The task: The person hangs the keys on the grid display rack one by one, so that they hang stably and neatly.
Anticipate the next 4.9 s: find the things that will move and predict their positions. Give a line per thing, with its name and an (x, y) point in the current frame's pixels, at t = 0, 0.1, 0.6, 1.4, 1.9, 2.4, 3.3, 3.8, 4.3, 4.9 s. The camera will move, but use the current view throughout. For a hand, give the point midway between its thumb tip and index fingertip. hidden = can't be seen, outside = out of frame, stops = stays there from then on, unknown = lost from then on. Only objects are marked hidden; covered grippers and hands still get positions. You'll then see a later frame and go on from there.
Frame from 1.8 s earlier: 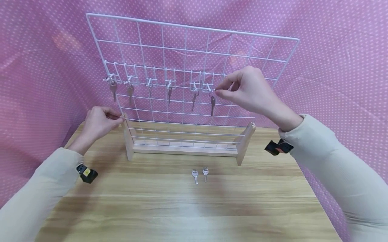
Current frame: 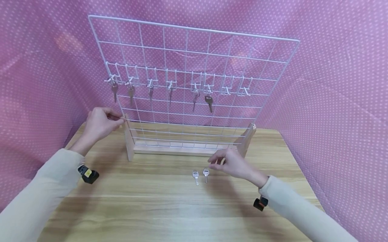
metal key with ring: (206, 175) (206, 175) (206, 175) (206, 177) (209, 177) (224, 162) (231, 120) (231, 102) (228, 102) (224, 101)
right hand: (207, 164) (206, 167) (203, 170) (203, 172) (210, 170) (223, 158) (232, 112) (231, 93) (229, 93) (226, 114)

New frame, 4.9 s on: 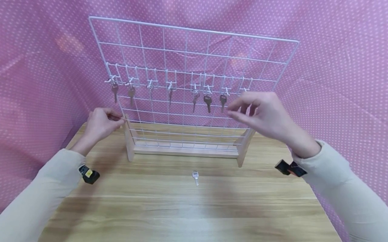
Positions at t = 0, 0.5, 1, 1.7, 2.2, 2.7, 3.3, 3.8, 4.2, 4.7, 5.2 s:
metal key with ring: (196, 177) (196, 177) (196, 177) (196, 179) (197, 181) (200, 178) (223, 158) (238, 142) (244, 128) (250, 106) (245, 102)
right hand: (225, 114) (209, 152) (198, 168) (192, 174) (192, 175) (200, 170) (222, 153) (239, 138) (245, 122) (251, 97) (247, 95)

